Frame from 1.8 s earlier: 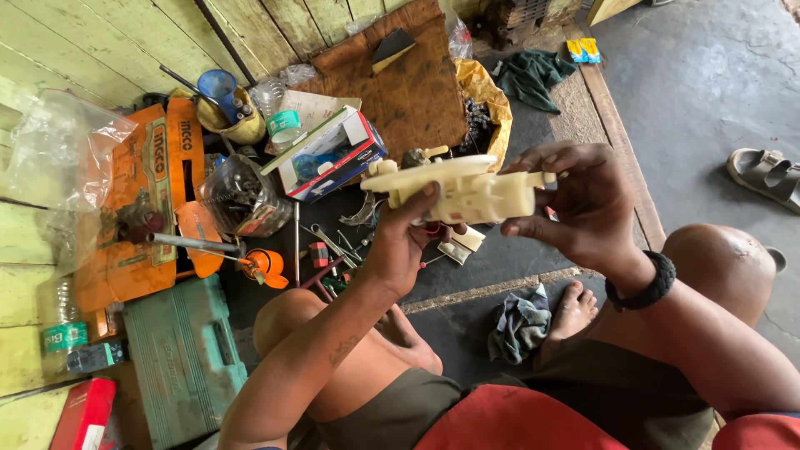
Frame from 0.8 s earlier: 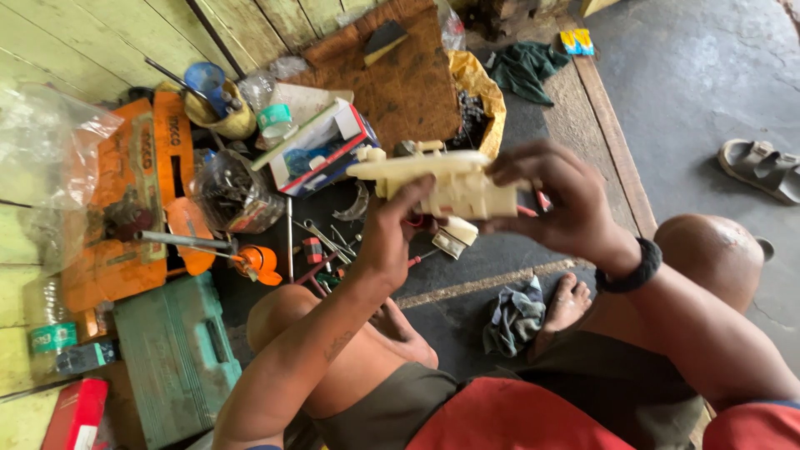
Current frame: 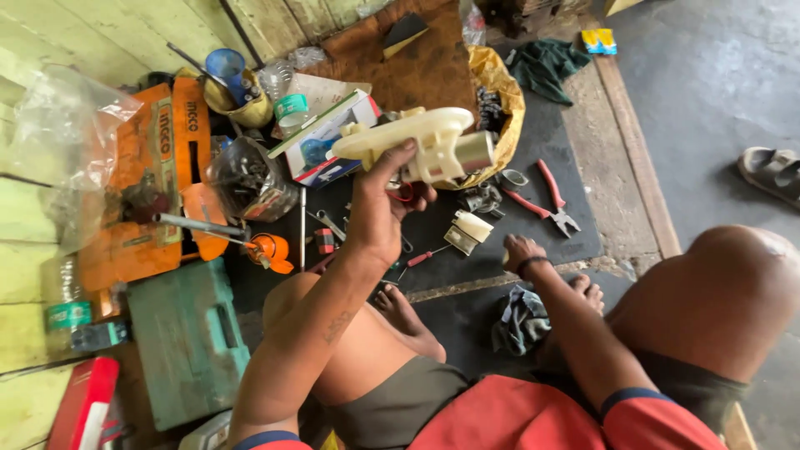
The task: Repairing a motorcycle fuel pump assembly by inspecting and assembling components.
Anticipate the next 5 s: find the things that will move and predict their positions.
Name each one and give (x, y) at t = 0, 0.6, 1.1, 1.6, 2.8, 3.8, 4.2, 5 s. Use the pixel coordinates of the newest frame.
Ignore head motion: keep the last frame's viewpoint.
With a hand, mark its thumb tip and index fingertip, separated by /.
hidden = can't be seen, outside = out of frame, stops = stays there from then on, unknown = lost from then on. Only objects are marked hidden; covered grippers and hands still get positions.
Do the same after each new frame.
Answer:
cream fuel pump assembly with oval flange: (412, 143) (417, 136) (425, 127) (445, 141) (443, 148) (449, 153) stops
cream cylindrical pump end cap: (509, 255) (508, 227) (549, 120) (534, 151) (537, 153) (538, 164) stops
left hand: (405, 145)/(421, 147) (412, 136)/(427, 140) (421, 133)/(434, 132) (445, 142)/(454, 144) (451, 149)/(452, 145) (458, 156)/(459, 152) stops
right hand: (505, 260)/(506, 241) (504, 226)/(513, 212) (591, 59)/(554, 94) (558, 177)/(535, 131) (556, 177)/(547, 127) (554, 188)/(557, 167) (556, 190)/(560, 171) (546, 188)/(564, 167)

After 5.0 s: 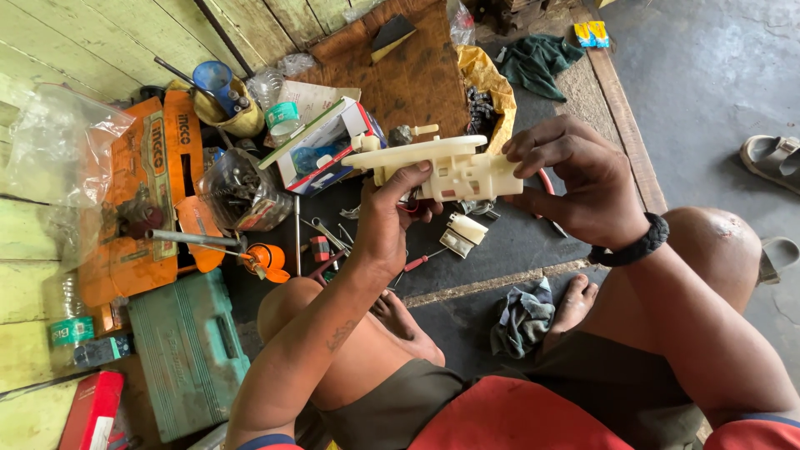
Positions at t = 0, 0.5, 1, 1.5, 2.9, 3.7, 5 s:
cream fuel pump assembly with oval flange: (421, 165) (426, 170) (439, 175) (448, 184) (489, 292) (486, 278) (457, 194)
cream cylindrical pump end cap: (499, 176) (502, 183) (522, 188) (528, 205) (549, 231) (544, 223) (528, 201)
left hand: (421, 165)/(430, 163) (424, 173)/(430, 166) (450, 192)/(444, 170) (459, 202)/(453, 179) (469, 292)/(488, 291) (466, 275)/(487, 274) (435, 188)/(455, 196)
right hand: (509, 195)/(521, 174) (514, 201)/(529, 194) (599, 119)/(500, 137) (635, 106)/(487, 143) (592, 228)/(537, 217) (598, 217)/(531, 208) (523, 173)/(501, 168)

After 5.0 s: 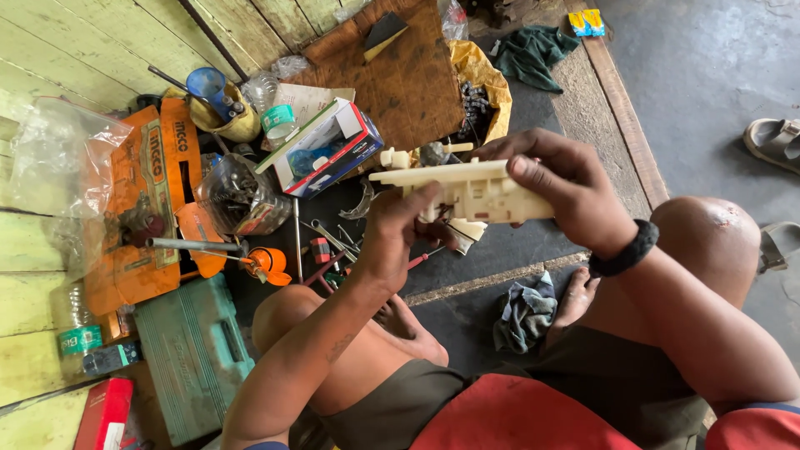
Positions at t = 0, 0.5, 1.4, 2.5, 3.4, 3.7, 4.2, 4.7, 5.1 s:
cream fuel pump assembly with oval flange: (450, 191) (463, 161) (450, 201) (478, 247) (477, 254) (472, 260) (473, 261) (458, 259) (454, 263)
cream cylindrical pump end cap: (522, 196) (546, 172) (515, 191) (534, 235) (531, 245) (529, 261) (524, 258) (487, 259) (478, 267)
left hand: (428, 187)/(449, 194) (406, 180)/(455, 196) (460, 224)/(434, 173) (483, 252)/(476, 224) (480, 253)/(481, 230) (470, 250)/(479, 232) (459, 243)/(478, 235) (430, 234)/(472, 212) (425, 240)/(463, 213)
right hand: (515, 168)/(494, 163) (544, 116)/(508, 145) (519, 141)/(474, 186) (549, 135)/(475, 202) (515, 158)/(473, 205) (536, 154)/(482, 214) (579, 141)/(470, 213) (594, 170)/(457, 222) (527, 247)/(439, 236)

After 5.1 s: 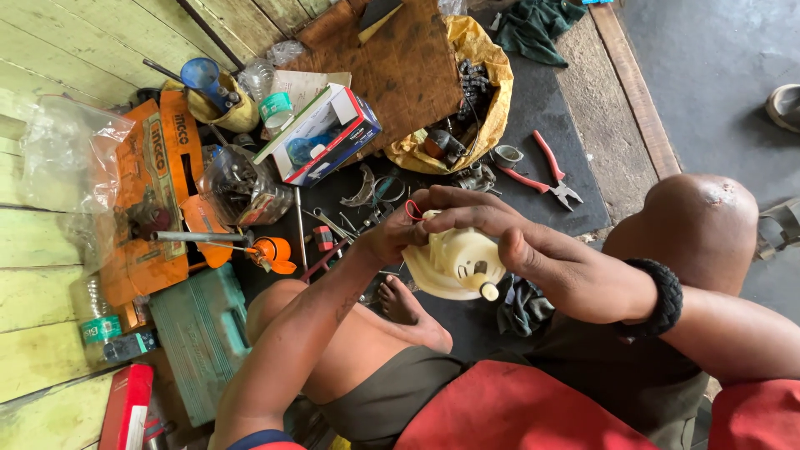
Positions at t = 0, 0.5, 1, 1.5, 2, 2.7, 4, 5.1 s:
cream fuel pump assembly with oval flange: (450, 256) (470, 238) (470, 230) (460, 242) (468, 245) (441, 184) (424, 179) (419, 165)
cream cylindrical pump end cap: (474, 260) (530, 240) (544, 225) (527, 239) (523, 245) (485, 149) (484, 150) (434, 144)
left hand: (422, 232)/(462, 202) (464, 241)/(472, 186) (483, 259)/(458, 192) (477, 262)/(466, 214) (456, 268)/(473, 223) (437, 186)/(422, 147) (447, 202)/(402, 156) (450, 189)/(415, 140)
right hand: (515, 242)/(428, 231) (568, 140)/(458, 172) (614, 137)/(495, 169) (555, 151)/(498, 202) (526, 168)/(491, 207) (587, 94)/(500, 132) (514, 154)/(484, 126) (458, 102)/(464, 92)

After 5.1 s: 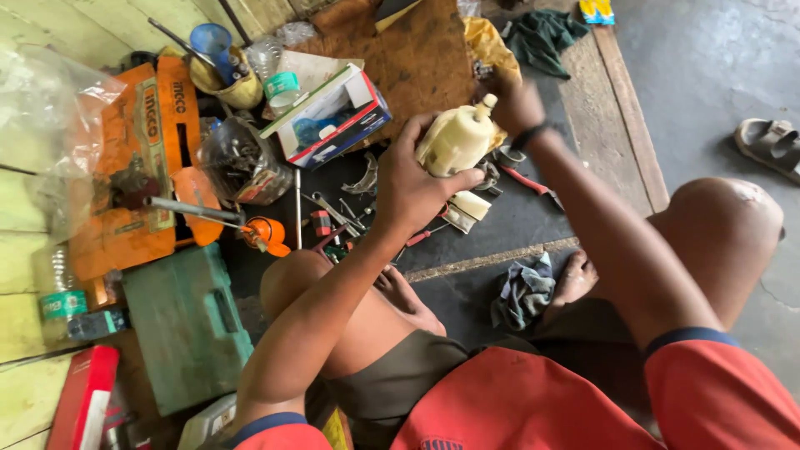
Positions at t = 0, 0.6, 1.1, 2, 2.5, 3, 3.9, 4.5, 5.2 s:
cream fuel pump assembly with oval flange: (448, 150) (447, 159) (450, 184) (454, 232) (458, 223) (457, 213) (450, 205) stops
cream cylindrical pump end cap: (465, 130) (469, 138) (435, 134) (477, 193) (482, 200) (488, 202) (485, 200) (481, 206) (478, 206)
flat grey-beige fuel strainer: (458, 219) (466, 231) (479, 221) (547, 167) (543, 176) (550, 169) (538, 170) (530, 180) (525, 181)
left hand: (478, 177)/(445, 124) (480, 178)/(456, 117) (466, 172)/(468, 128) (502, 227)/(491, 210) (508, 237)/(483, 189) (505, 231)/(485, 173) (482, 216)/(478, 159) (478, 222)/(478, 167) (478, 221)/(474, 169)
right hand: (473, 97)/(478, 89) (468, 246)/(468, 223) (486, 165)/(487, 156) (554, 181)/(551, 165) (543, 195)/(540, 183) (545, 196)/(541, 163) (540, 190)/(528, 173) (532, 207)/(525, 185) (522, 210)/(521, 187)

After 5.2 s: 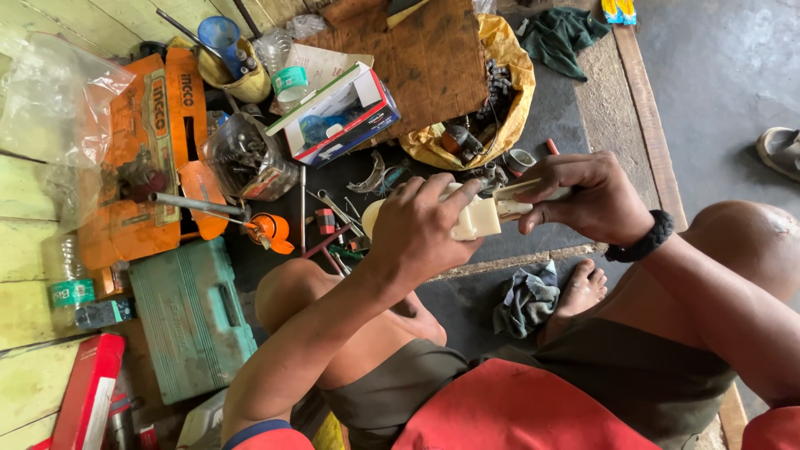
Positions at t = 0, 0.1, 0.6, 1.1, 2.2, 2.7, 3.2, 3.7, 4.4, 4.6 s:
cream fuel pump assembly with oval flange: (446, 219) (446, 220) (453, 224) (453, 219) (449, 210) (444, 198) (432, 188) (420, 202) (434, 214) (434, 224)
cream cylindrical pump end cap: (480, 219) (480, 220) (482, 221) (477, 214) (461, 193) (454, 180) (440, 170) (432, 176) (453, 187) (455, 191)
flat grey-beige fuel strainer: (530, 198) (527, 199) (531, 197) (524, 202) (522, 152) (513, 136) (505, 125) (494, 134) (518, 158) (517, 167)
cream plastic strainer cover: hidden hidden hidden hidden hidden (482, 224) (478, 220) (642, 93) (625, 115) (619, 130)
left hand: (479, 233)/(478, 181) (478, 234)/(478, 183) (484, 235)/(481, 182) (481, 232)/(478, 183) (494, 220)/(464, 175) (486, 204)/(457, 163) (475, 200)/(447, 157) (466, 204)/(434, 168) (485, 224)/(455, 187) (485, 232)/(461, 199)
right hand: (525, 226)/(526, 201) (524, 227)/(524, 204) (527, 228)/(520, 200) (508, 222)/(499, 199) (712, 183)/(754, 11) (486, 177)/(498, 148) (484, 209)/(500, 191) (689, 68)/(676, 26) (633, 85)/(607, 60) (622, 90)/(590, 67)

